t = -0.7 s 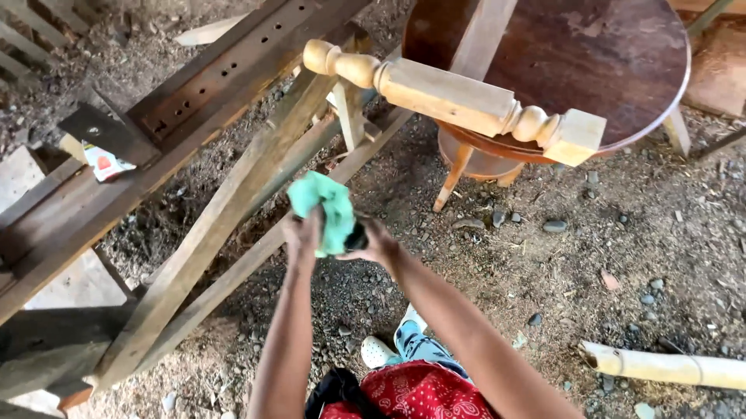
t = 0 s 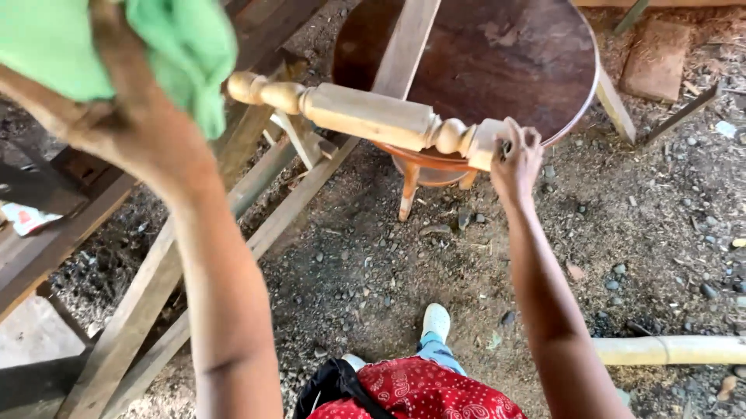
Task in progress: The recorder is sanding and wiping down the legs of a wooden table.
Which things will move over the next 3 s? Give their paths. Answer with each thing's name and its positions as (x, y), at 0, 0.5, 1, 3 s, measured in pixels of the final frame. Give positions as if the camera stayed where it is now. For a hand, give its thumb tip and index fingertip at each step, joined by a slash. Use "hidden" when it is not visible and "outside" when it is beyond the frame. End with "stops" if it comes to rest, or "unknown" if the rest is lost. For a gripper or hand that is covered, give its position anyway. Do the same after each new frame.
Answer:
green cloth: (128, 52) (439, 111) (476, 122) (447, 134)
small dark piece of sandpaper: (505, 149) (523, 157) (528, 161) (526, 165)
left hand: (148, 39)/(51, 31) (397, 137)/(399, 123) (455, 127)/(459, 123) (452, 151)/(453, 132)
right hand: (498, 137)/(508, 122) (490, 180)/(522, 130) (495, 177)/(523, 137) (491, 186)/(512, 142)

